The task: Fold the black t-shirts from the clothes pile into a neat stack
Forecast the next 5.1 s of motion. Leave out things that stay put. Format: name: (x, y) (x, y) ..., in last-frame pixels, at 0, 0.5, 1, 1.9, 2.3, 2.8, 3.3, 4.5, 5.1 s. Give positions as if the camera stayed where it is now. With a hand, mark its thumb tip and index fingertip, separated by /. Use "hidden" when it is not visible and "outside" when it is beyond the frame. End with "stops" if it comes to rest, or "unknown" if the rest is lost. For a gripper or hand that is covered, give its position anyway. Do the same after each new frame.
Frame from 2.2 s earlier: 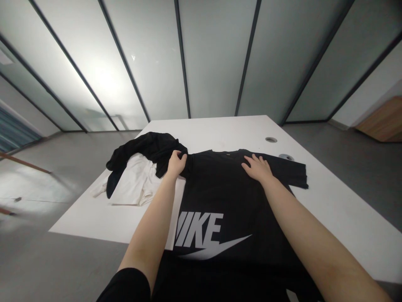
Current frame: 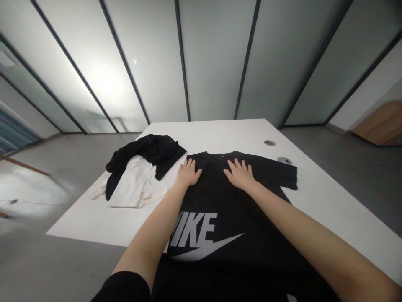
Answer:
black Nike t-shirt: (224, 215) (220, 212) (219, 211) (219, 226) (219, 225) (220, 226) (218, 210) hidden (218, 205)
left hand: (201, 169)/(194, 161) (200, 166)/(192, 158) (203, 165)/(194, 159) (202, 166)/(195, 159) (200, 165)/(193, 160) (205, 169)/(197, 164) (204, 164)/(195, 158) (173, 160)/(168, 157) (183, 158)/(176, 154)
right hand: (224, 169)/(228, 161) (216, 171)/(222, 162) (217, 170)/(222, 162) (220, 167)/(228, 159) (231, 165)/(239, 159) (214, 173)/(220, 164) (213, 164)/(219, 156) unknown

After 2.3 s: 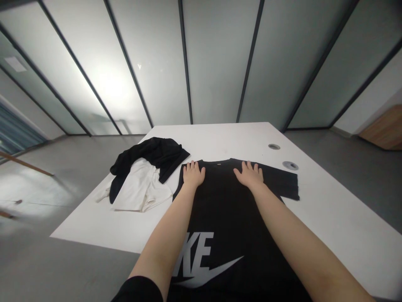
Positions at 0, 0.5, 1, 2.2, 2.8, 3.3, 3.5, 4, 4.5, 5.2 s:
black Nike t-shirt: (222, 231) (223, 231) (221, 215) hidden (222, 209) (221, 208) (221, 207) (225, 204) stops
left hand: (203, 168)/(196, 163) (208, 173)/(200, 168) (208, 168)/(198, 161) (176, 164)/(171, 160) (186, 161)/(179, 157) (204, 170)/(195, 163) (204, 170)/(195, 163) (206, 169)/(196, 162) (205, 169)/(197, 162) (206, 170)/(202, 164)
right hand: (234, 168)/(242, 163) (217, 177)/(224, 168) (216, 167)/(222, 160) unknown

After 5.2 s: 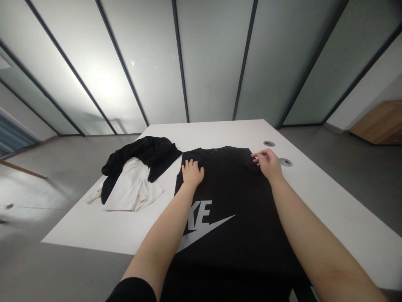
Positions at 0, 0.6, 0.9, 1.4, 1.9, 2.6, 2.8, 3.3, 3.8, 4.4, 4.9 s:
left hand: (201, 168)/(197, 163) (201, 169)/(198, 163) (202, 169)/(198, 163) (202, 169)/(200, 164) (202, 169)/(200, 164) (202, 169)/(200, 164) (202, 169)/(200, 164) (203, 169)/(199, 162) (203, 169)/(197, 162) (204, 170)/(198, 162) (200, 176)/(190, 167)
right hand: (256, 155)/(254, 154) (244, 162)/(243, 162) (243, 159)/(240, 160) (236, 170)/(236, 164) (232, 164)/(233, 169) (235, 155)/(238, 151) (232, 156)/(234, 152) (231, 154)/(235, 148) (228, 159)/(234, 151) (236, 164)/(238, 159) (234, 176)/(238, 167)

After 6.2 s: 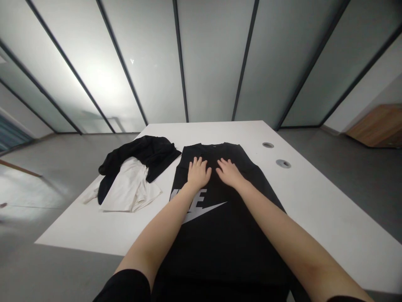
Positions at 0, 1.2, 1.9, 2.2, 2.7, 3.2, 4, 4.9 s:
black Nike t-shirt: (217, 191) (216, 175) (216, 178) (217, 169) (220, 183) (220, 184) (220, 184) (218, 176)
left hand: (208, 168)/(205, 161) (212, 175)/(205, 164) (212, 187)/(202, 175) (212, 181)/(204, 171) (207, 177)/(202, 181) (202, 175)/(200, 180) (201, 178)/(194, 169) (203, 182)/(194, 173)
right hand: (217, 169)/(217, 162) (217, 170)/(221, 161) (218, 188)/(221, 176) (216, 180)/(220, 170) (221, 176)/(225, 178) (224, 158)/(223, 155) (232, 158)/(236, 153) (226, 173)/(230, 164)

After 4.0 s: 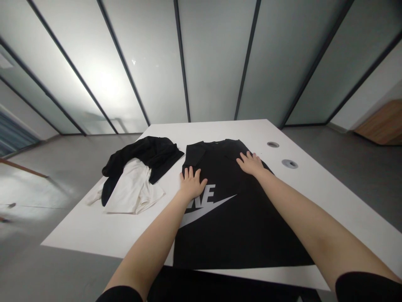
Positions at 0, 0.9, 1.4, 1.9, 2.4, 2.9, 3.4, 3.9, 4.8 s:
black Nike t-shirt: (224, 185) (223, 177) (222, 170) (222, 170) (225, 161) stops
left hand: (206, 179)/(198, 170) (208, 184)/(198, 175) (202, 179)/(196, 168) (215, 187)/(206, 174) (200, 176)/(196, 166) (187, 171)/(184, 165) (186, 172)/(186, 172) (184, 171)/(186, 167) (196, 175)/(199, 169)
right hand: (237, 158)/(240, 153) (231, 174)/(235, 165) (234, 167)/(236, 160) (232, 194)/(234, 180) (243, 179)/(244, 169) (250, 178)/(251, 168) (271, 177)/(269, 170) (268, 175)/(272, 166) (256, 178)/(252, 171)

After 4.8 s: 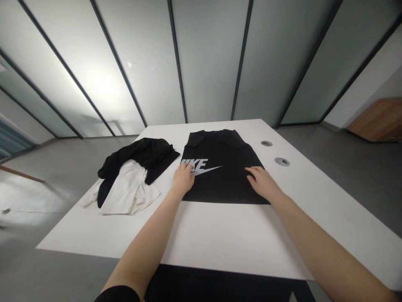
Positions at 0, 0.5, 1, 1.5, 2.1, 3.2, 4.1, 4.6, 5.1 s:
black Nike t-shirt: (218, 160) (218, 160) (219, 172) (223, 177) (224, 177) (216, 181) (207, 186) stops
left hand: (191, 174)/(194, 168) (198, 177)/(193, 168) (196, 172)/(193, 177) (197, 171)/(194, 179) (197, 177)/(196, 171) (198, 176)/(198, 171) (191, 178)/(193, 169) (212, 169)/(211, 166) (212, 167)/(211, 160)
right hand: (249, 175)/(245, 169) (243, 178)/(245, 169) (252, 172)/(258, 167) (268, 170)/(271, 176) (271, 175)/(274, 175) (242, 175)/(241, 175) (227, 192)/(224, 193) (219, 203)/(214, 200) (225, 202)/(226, 209)

